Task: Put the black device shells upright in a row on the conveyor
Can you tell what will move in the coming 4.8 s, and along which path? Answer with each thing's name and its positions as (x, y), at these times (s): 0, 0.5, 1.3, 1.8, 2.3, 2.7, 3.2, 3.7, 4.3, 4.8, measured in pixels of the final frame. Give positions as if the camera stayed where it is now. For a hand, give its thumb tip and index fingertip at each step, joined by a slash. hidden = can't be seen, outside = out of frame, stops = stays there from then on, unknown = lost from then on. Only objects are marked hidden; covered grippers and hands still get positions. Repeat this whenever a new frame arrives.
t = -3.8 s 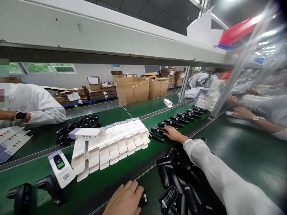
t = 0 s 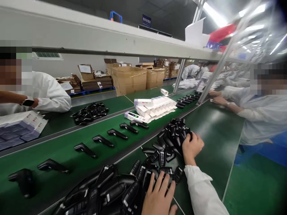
black plastic shell cover: hidden hidden hidden hidden hidden hidden (152, 146) (148, 129) (155, 118) hidden
black plastic shell cover: hidden hidden hidden hidden hidden hidden (160, 141) (160, 141) (160, 143) (157, 128)
right hand: (190, 135)/(191, 132) (152, 126)/(150, 123) (153, 120)/(154, 119) (165, 137)/(162, 137) (153, 119)/(151, 117) (153, 121)/(150, 116) (156, 118)/(153, 117) (155, 116)/(154, 114) (156, 118)/(154, 117) (155, 118)/(151, 115)

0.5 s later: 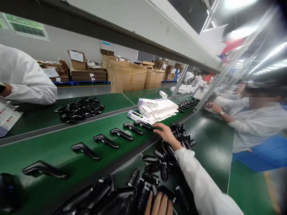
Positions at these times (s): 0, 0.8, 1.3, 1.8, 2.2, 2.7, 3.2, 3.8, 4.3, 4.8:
black plastic shell cover: hidden hidden hidden hidden hidden (157, 155) (153, 135) (156, 122) hidden hidden
black plastic shell cover: hidden hidden hidden hidden hidden (171, 152) (171, 152) (169, 154) (167, 137) (173, 125)
right hand: (155, 131)/(153, 128) (155, 124)/(155, 123) (169, 145)/(166, 144) (155, 123)/(152, 120) (157, 126)/(153, 120) (158, 122)/(155, 121) (158, 120)/(156, 118) (158, 122)/(156, 121) (159, 123)/(155, 120) (165, 125)/(162, 126)

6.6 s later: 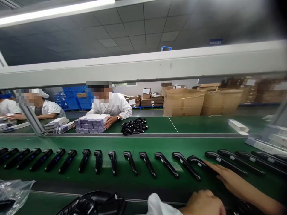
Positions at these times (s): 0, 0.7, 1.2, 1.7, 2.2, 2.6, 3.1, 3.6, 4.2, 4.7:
black plastic shell cover: hidden (211, 179) (239, 185) hidden hidden hidden hidden hidden hidden hidden
left hand: outside (203, 175)/(199, 173) (236, 190)/(236, 187) outside/(248, 209) outside outside outside outside outside outside
right hand: (217, 176)/(203, 160) (224, 165)/(221, 159) (229, 170)/(218, 164) (228, 165)/(223, 160) outside outside outside outside outside outside

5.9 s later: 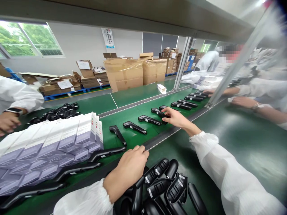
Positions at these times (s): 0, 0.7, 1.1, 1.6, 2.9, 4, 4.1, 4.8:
black plastic shell cover: hidden (133, 145) (141, 119) hidden hidden hidden hidden hidden
black plastic shell cover: hidden hidden hidden (145, 146) (129, 128) (151, 131) (149, 131) hidden
black plastic shell cover: hidden hidden hidden hidden hidden (127, 190) (127, 183) (129, 143)
left hand: (145, 159)/(146, 160) (131, 144)/(129, 145) (147, 136)/(144, 131) (143, 151)/(146, 153) (131, 134)/(126, 135) (124, 175)/(128, 178) (119, 169)/(121, 172) (122, 148)/(125, 142)
right hand: (163, 119)/(161, 114) (153, 118)/(155, 116) (142, 122)/(139, 115) (149, 123)/(147, 119) (134, 122)/(131, 120) (155, 131)/(150, 128) (154, 132)/(150, 127) (134, 143)/(131, 131)

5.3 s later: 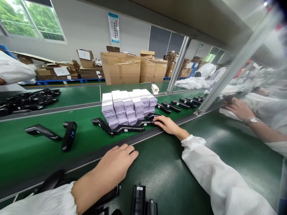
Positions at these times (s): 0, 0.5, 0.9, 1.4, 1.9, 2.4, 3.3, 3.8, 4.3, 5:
black plastic shell cover: (140, 142) (131, 133) (140, 128) (151, 122) hidden hidden hidden hidden hidden hidden
black plastic shell cover: (139, 200) (139, 200) (139, 200) (132, 178) (126, 160) (121, 144) hidden hidden hidden hidden
black plastic shell cover: (152, 208) (152, 208) (152, 208) (152, 208) (152, 208) (152, 208) (118, 213) (52, 191) hidden hidden
left hand: (126, 159)/(137, 158) (127, 131)/(125, 132) (139, 135)/(141, 135) (127, 206)/(135, 196) (120, 212)/(130, 191) (116, 142)/(118, 140) outside (49, 190)/(50, 194) outside outside
right hand: (156, 122)/(152, 120) (153, 119)/(150, 115) (144, 126)/(143, 122) (154, 123)/(150, 122) (154, 124)/(151, 121) (148, 120)/(148, 116) (138, 123)/(139, 120) (45, 206)/(47, 189) (26, 166)/(21, 155) outside

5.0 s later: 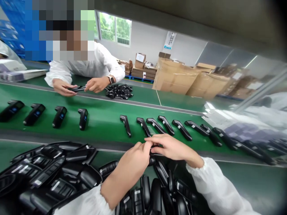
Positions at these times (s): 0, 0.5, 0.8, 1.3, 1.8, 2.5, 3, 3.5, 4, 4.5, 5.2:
black plastic shell cover: hidden (151, 151) (145, 146) hidden hidden hidden hidden hidden hidden hidden hidden
black plastic shell cover: hidden hidden hidden (137, 158) (87, 144) (122, 131) hidden hidden hidden hidden hidden
black plastic shell cover: hidden hidden hidden hidden hidden hidden (87, 161) (90, 151) (90, 153) (101, 148) hidden
left hand: (142, 153)/(149, 148) (144, 152)/(146, 155) (142, 140)/(143, 141) (131, 164)/(137, 162) (82, 149)/(85, 148) (87, 155)/(93, 147) (89, 165)/(90, 158) (91, 155)/(95, 145) (93, 151)/(97, 150) (98, 145)/(99, 153) (130, 164)/(131, 155)
right hand: (151, 151)/(142, 142) (154, 131)/(151, 124) (148, 151)/(139, 140) (147, 132)/(146, 125) (159, 123)/(157, 121) (122, 134)/(121, 126) (127, 128)/(130, 123) (138, 132)/(137, 122) (141, 128)/(143, 126) (100, 148)/(101, 137) (139, 129)/(143, 124)

